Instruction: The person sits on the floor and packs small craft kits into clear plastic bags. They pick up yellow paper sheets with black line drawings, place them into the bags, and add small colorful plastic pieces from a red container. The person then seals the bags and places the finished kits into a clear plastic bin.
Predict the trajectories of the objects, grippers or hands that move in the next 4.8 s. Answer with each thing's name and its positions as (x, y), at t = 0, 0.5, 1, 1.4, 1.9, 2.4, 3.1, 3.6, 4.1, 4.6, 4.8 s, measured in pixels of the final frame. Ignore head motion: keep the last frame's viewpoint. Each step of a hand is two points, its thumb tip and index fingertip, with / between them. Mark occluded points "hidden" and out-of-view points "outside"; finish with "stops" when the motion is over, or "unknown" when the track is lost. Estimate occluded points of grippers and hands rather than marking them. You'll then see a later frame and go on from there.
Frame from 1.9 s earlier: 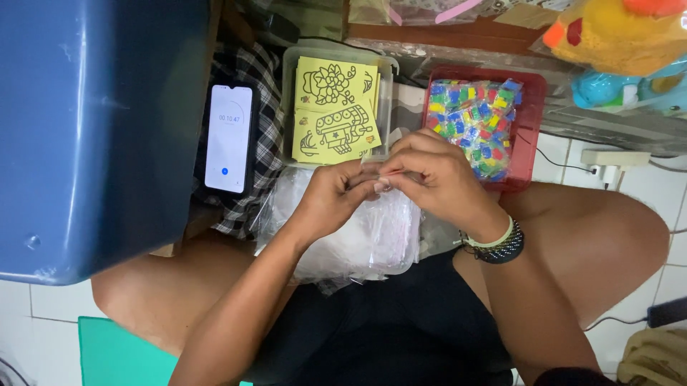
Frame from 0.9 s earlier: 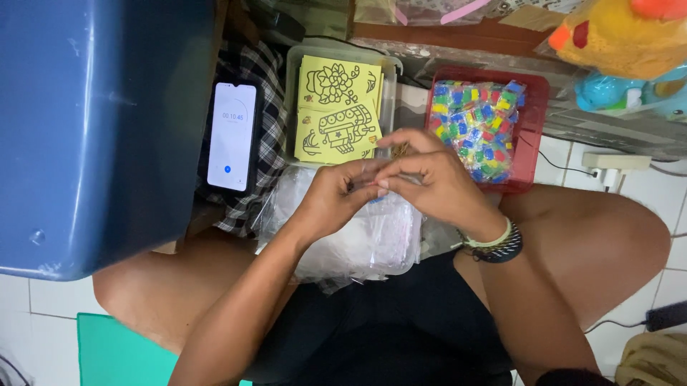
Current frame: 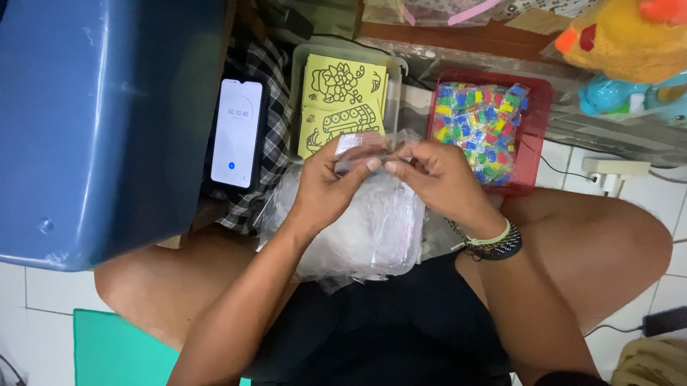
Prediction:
clear plastic bag: (374, 159) (306, 104) (313, 103) (343, 146) (370, 159) (375, 169) (381, 169) (383, 159) stops
small packet of colorful pieces: (376, 169) (324, 137) hidden hidden hidden hidden hidden hidden (367, 187) (365, 192) (363, 192)
yellow sheet with tank drawing: (342, 125) (342, 125) (330, 132) (444, 105) (423, 126) (388, 152) (372, 158) (379, 145) (394, 130) (395, 124) (389, 132)
left hand: (383, 163)/(383, 137) (318, 108)/(317, 96) (317, 112)/(314, 93) (341, 143)/(349, 121) (367, 165)/(375, 149) (371, 170)/(379, 157) (376, 168)/(382, 141) (368, 161)/(375, 152) (369, 172)/(374, 157) (369, 170)/(372, 145) (368, 166)/(371, 150)
right hand: (391, 169)/(396, 163) (380, 134)/(371, 118) (370, 119)/(371, 115) (499, 95)/(513, 85) (466, 113)/(474, 105) (445, 137)/(426, 131) (389, 162)/(390, 156) (398, 149)/(400, 131) (425, 127)/(425, 121) (425, 121)/(429, 120) (419, 130)/(429, 124)

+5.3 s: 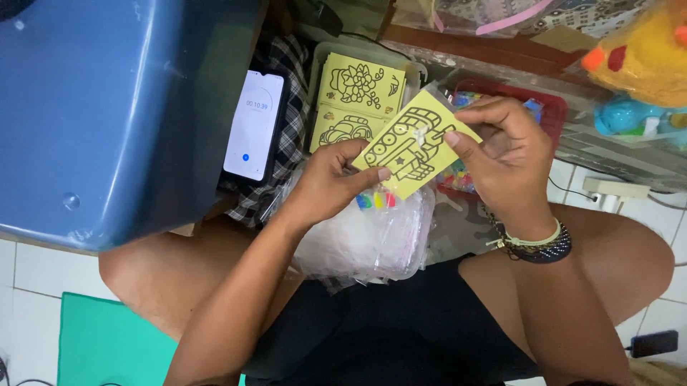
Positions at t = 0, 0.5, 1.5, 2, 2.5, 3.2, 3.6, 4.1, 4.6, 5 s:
clear plastic bag: (393, 169) (390, 169) (384, 173) (380, 149) (371, 140) (367, 141) (368, 141) (369, 142) (369, 150) (390, 170)
small packet of colorful pieces: (376, 200) (374, 209) (365, 203) (364, 181) (358, 177) (356, 179) (357, 179) (358, 180) (358, 182) (376, 195)
yellow sheet with tank drawing: (414, 143) (401, 160) (378, 183) (372, 163) (364, 158) (360, 160) (361, 160) (363, 160) (365, 164) (387, 181)
wooden toothpick: hidden hidden hidden hidden hidden hidden hidden hidden (451, 138) (434, 150)
left hand: (382, 175)/(385, 168) (381, 177)/(385, 168) (383, 181)/(385, 171) (368, 166)/(370, 150) (357, 160)/(361, 148) (353, 159)/(359, 148) (355, 160)/(361, 148) (355, 159)/(360, 147) (359, 166)/(362, 154) (375, 185)/(376, 178)
right hand: (449, 138)/(463, 119) (431, 159)/(441, 137) (411, 176)/(407, 163) (448, 132)/(447, 127) (419, 179)/(414, 179) (411, 167)/(415, 169) (406, 175)/(406, 175) (407, 166)/(408, 168) (467, 127)/(467, 126) (457, 138)/(459, 133)

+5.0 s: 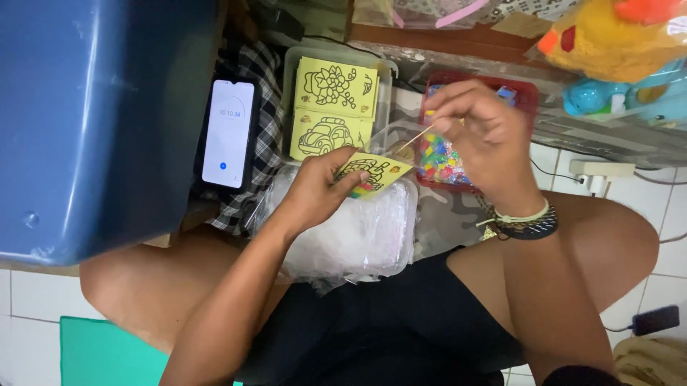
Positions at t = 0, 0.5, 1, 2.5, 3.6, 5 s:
clear plastic bag: (376, 163) (375, 165) (370, 152) (362, 157) (364, 163) (611, 325)
small packet of colorful pieces: (364, 189) (365, 197) hidden (364, 174) (366, 183) (601, 335)
yellow sheet with tank drawing: (374, 174) (372, 177) (367, 163) (362, 157) (364, 163) (612, 324)
wooden toothpick: (414, 139) (385, 156) hidden hidden hidden hidden
left hand: (362, 179)/(362, 171) (368, 175)/(370, 170) (372, 171)/(365, 136) (346, 144)/(350, 127) (356, 152)/(362, 127) (360, 217)/(369, 196)
right hand: (436, 127)/(438, 121) (387, 149)/(391, 137) (394, 142)/(389, 138) (386, 140)/(382, 123) (382, 141)/(385, 134) (615, 343)/(621, 335)

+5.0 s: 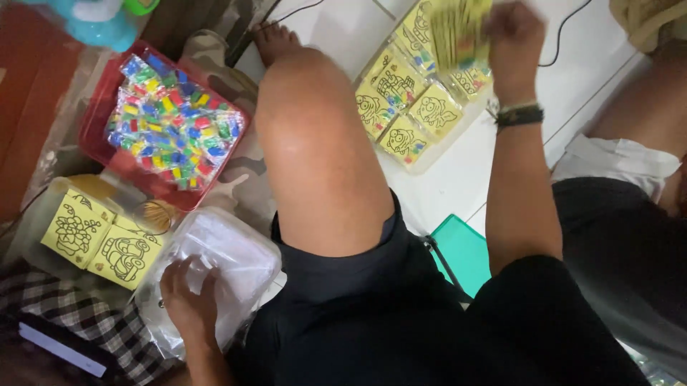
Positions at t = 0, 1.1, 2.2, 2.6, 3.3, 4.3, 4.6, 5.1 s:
clear plastic bag: hidden hidden outside (3, 345) (16, 362) outside outside (9, 365)
left hand: (217, 275)/(194, 260) (177, 319)/(181, 315) (97, 350)/(105, 344) (70, 352)/(46, 336) (53, 352)/(39, 340) (21, 375)/outside outside (23, 375)/(14, 358)

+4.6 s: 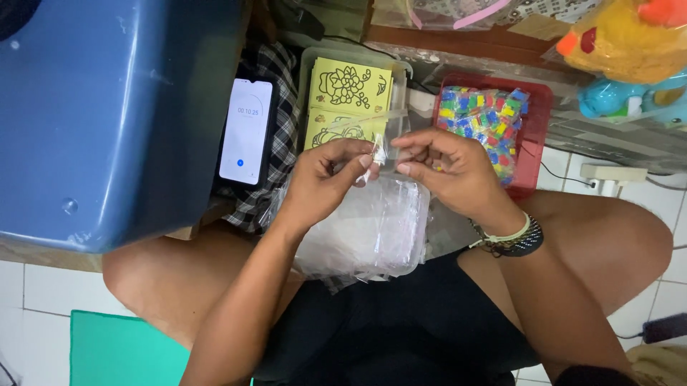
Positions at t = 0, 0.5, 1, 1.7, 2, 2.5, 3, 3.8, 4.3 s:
clear plastic bag: (381, 150) (382, 156) (345, 139) (347, 140) (353, 154) (374, 168) (376, 167) (371, 153) (374, 159)
wooden toothpick: hidden hidden hidden hidden hidden (401, 163) (412, 152) (368, 151) (376, 167)
left hand: (370, 161)/(377, 149) (372, 166)/(377, 152) (355, 153)/(355, 132) (348, 154)/(348, 137) (360, 165)/(362, 149) (378, 185)/(382, 171) (379, 185)/(382, 172) (369, 163)/(370, 137) (373, 168)/(375, 146)
right hand: (397, 171)/(395, 139) (393, 165)/(395, 133) (413, 147)/(414, 136) (410, 157)/(411, 159) (430, 123)/(437, 127) (404, 142)/(410, 146) (418, 127)/(425, 136) (385, 158)/(385, 143) (382, 152)/(385, 146)

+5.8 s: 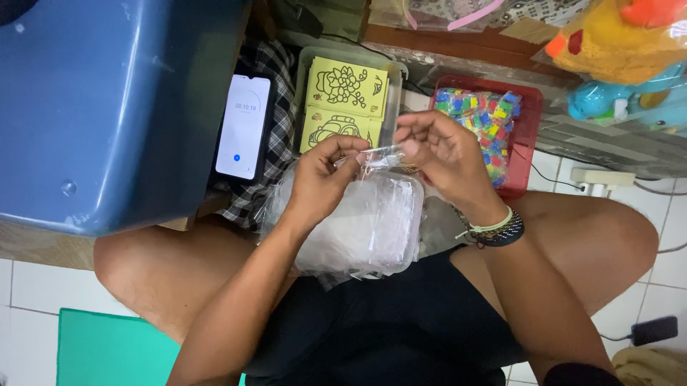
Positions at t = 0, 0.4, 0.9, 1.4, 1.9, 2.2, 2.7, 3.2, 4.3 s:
clear plastic bag: (381, 161) (380, 163) (377, 167) (381, 165) (378, 152) (357, 144) (328, 111) (316, 101) (348, 124)
wooden toothpick: hidden hidden hidden hidden hidden (351, 152) (334, 132) (320, 149) hidden
yellow sheet with car drawing: (340, 130) (340, 130) (340, 130) (340, 130) (340, 130) (340, 130) (340, 130) (340, 130) (354, 154)
left hand: (363, 159)/(368, 143) (367, 158)/(366, 174) (366, 160)/(359, 144) (368, 162)/(364, 144) (371, 170)/(371, 130) (345, 138)/(353, 125) (309, 114)/(329, 111) (303, 107)/(317, 104) (333, 125)/(341, 120)
right hand: (402, 146)/(397, 123) (399, 151)/(396, 145) (391, 159)/(390, 152) (397, 148)/(397, 142) (394, 142)/(397, 136) (400, 135)/(398, 131) (387, 158)/(384, 150) (387, 143)/(380, 135) (374, 141)/(373, 132)

